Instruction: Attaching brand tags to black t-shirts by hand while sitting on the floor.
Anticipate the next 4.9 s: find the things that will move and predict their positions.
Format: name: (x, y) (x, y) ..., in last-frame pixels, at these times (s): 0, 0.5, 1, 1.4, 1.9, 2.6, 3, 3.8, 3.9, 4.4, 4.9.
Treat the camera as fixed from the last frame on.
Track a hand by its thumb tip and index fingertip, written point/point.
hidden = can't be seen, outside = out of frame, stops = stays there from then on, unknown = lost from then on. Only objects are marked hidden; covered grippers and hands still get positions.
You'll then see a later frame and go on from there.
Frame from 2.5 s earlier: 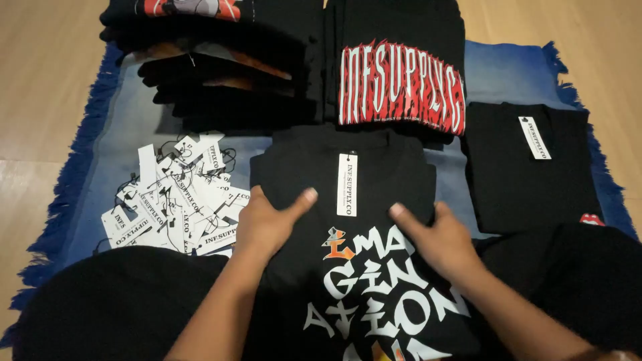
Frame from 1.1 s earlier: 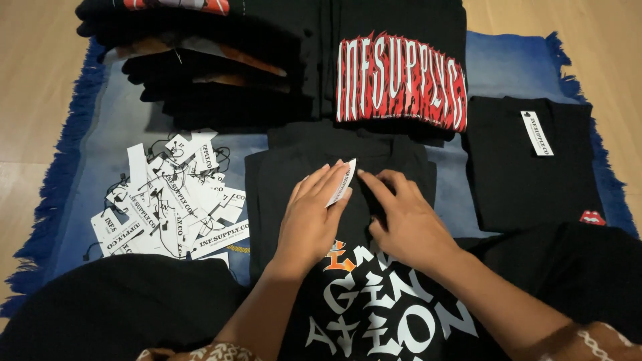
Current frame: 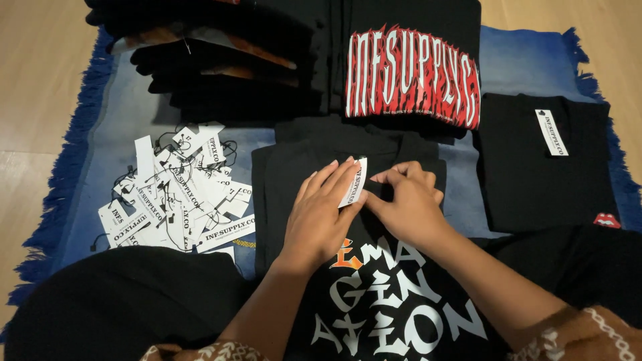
black t-shirt with white graffiti lettering: (359, 257) (359, 257) (359, 257) (359, 257) (359, 257) (361, 252) (360, 253) (366, 250) (370, 248) (369, 248) (365, 243)
white brand tag with black string: (355, 183) (354, 170) (356, 170) (358, 180) (375, 191) stops
left hand: (365, 195)/(357, 165) (355, 184)/(354, 162) (356, 185)/(357, 164) (372, 201)/(351, 164) (354, 186)/(352, 163) (302, 181)/(270, 192) (296, 177)/(269, 180) (306, 183)/(273, 168) (311, 184)/(276, 175) (328, 184)/(297, 186) (312, 177)/(295, 174)
right hand: (367, 198)/(375, 190) (364, 189)/(366, 184) (365, 192)/(372, 199) (387, 177)/(397, 159) (396, 185)/(405, 153) (421, 198)/(442, 201) (429, 202)/(439, 205) (442, 200)/(449, 205) (451, 200)/(458, 205) (441, 200)/(449, 205) (442, 185)/(444, 182)

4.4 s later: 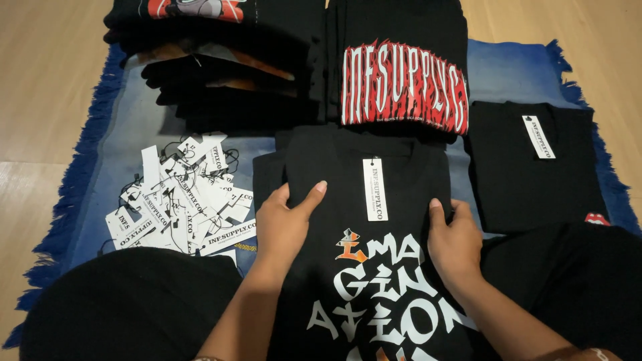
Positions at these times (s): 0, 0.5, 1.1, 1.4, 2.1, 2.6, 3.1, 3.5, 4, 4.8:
black t-shirt with white graffiti lettering: (367, 249) (363, 243) (373, 250) (371, 251) (356, 245) (361, 252) (388, 245) (475, 207) (527, 191) (521, 158)
left hand: (327, 188)/(298, 192) (312, 181)/(296, 180) (319, 201)/(284, 192) (327, 188)/(300, 196) (293, 176)/(271, 181) (287, 179)/(268, 199) (318, 178)/(309, 161) (389, 152)/(383, 120) (445, 152)/(441, 131) (434, 154)/(433, 125)
right hand: (435, 203)/(444, 209) (435, 189)/(437, 186) (443, 203)/(450, 202) (438, 203)/(446, 208) (408, 194)/(422, 188) (432, 207)/(436, 209) (445, 209)/(425, 184) (519, 177)/(499, 152) (567, 174)/(549, 151) (559, 161)/(547, 143)

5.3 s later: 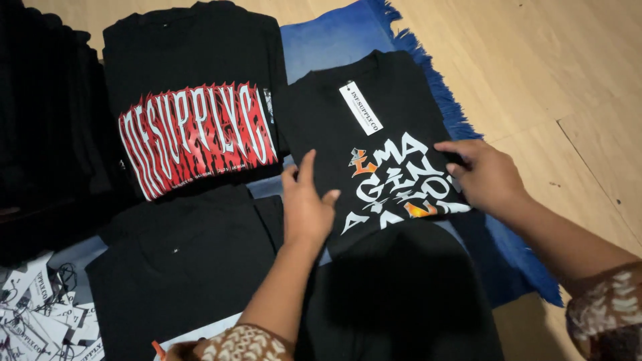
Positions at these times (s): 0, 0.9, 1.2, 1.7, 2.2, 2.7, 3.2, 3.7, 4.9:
black t-shirt with white graffiti lettering: (379, 155) (408, 160) stops
white brand tag with black string: hidden hidden hidden hidden hidden (124, 270) (104, 276) (170, 279) (150, 300)
left hand: (331, 198)/(311, 153) (321, 216)/(306, 180) (263, 244)/(245, 219) (218, 253)/(224, 241) (161, 277)/(123, 292) (147, 269)/(135, 266) (111, 259)/(107, 257) (223, 282)/(238, 264) (230, 255)/(237, 255)
right hand: (456, 170)/(440, 151) (413, 187)/(399, 176) (314, 253)/(298, 224) (271, 284)/(265, 240) (263, 287)/(255, 241) (263, 287)/(257, 241) (263, 286)/(257, 241) (250, 282)/(234, 239) (266, 249)/(272, 249)

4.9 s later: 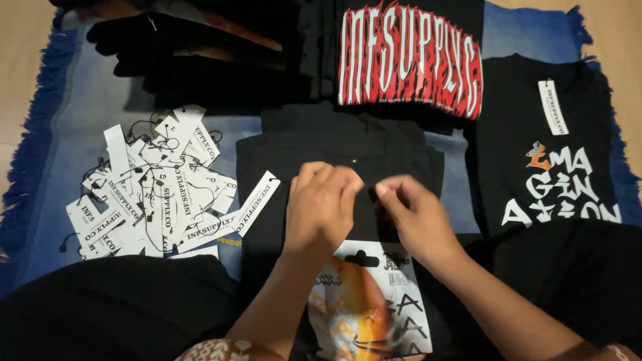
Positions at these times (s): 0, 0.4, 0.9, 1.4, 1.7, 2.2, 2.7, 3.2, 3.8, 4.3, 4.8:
left hand: (360, 183)/(357, 186) (359, 162)/(358, 165) (357, 168)/(361, 166) (347, 161)/(347, 159) (346, 163)/(346, 157) (342, 159)/(348, 153) (350, 159)/(347, 159) (352, 160)/(352, 157) (344, 160)/(348, 159) (349, 160)/(351, 157) (354, 164)/(354, 161)
right hand: (377, 192)/(375, 194) (368, 178)/(373, 166) (382, 169)/(383, 170) (355, 173)/(361, 157) (355, 168)/(358, 154) (361, 161)/(360, 157) (362, 168)/(363, 165) (365, 170)/(367, 164) (365, 167)/(366, 162) (365, 167)/(366, 161) (373, 161)/(367, 158)

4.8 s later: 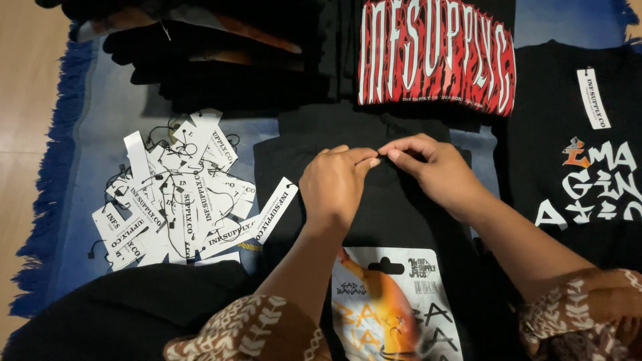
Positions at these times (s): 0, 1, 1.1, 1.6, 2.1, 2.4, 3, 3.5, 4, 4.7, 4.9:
white brand tag with black string: (274, 211) (277, 208) (276, 209) (276, 209) (277, 209) (278, 210) (376, 194) (372, 200) (379, 193) (368, 175) (372, 171)
left hand: (371, 162)/(371, 159) (372, 162)/(372, 162) (370, 163)/(371, 163) (368, 164)/(371, 163) (370, 163)/(371, 167) (370, 166)/(372, 167) (373, 162)/(375, 164) (379, 188)/(376, 169) (412, 204)/(374, 151) (385, 183)/(377, 163) (378, 177)/(378, 166)
right hand: (391, 158)/(385, 155) (384, 167)/(387, 157) (383, 167)/(386, 156) (386, 163)/(385, 154) (385, 160)/(386, 157) (413, 147)/(411, 147) (505, 129)/(492, 131) (464, 145)/(461, 143) (427, 182)/(430, 175) (425, 162)/(426, 162) (424, 178)/(427, 179)

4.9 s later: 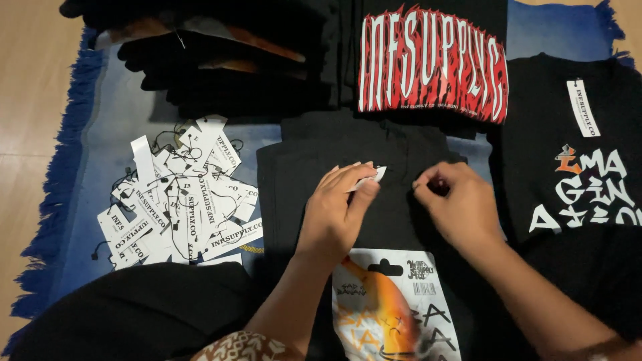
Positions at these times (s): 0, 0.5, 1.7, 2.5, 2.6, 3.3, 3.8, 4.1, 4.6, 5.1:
white brand tag with black string: (369, 179) (371, 175) (374, 176) (372, 175) (373, 175) (372, 194) (369, 173) (368, 185) (375, 189) (376, 176)
left hand: (375, 185)/(375, 174) (369, 182)/(374, 171) (367, 181)/(374, 172) (364, 178)/(372, 174) (364, 177)/(373, 174) (390, 215)/(374, 171) (372, 182)/(374, 163) (379, 195)/(376, 170) (388, 206)/(382, 172) (381, 190)/(380, 171)
right hand: (420, 186)/(424, 187) (392, 195)/(373, 186) (360, 217)/(375, 213) (364, 211)/(382, 197) (367, 203)/(388, 178) (386, 214)/(383, 168) (383, 203)/(381, 170) (385, 207)/(379, 185) (372, 207)/(377, 203) (370, 209)/(371, 204)

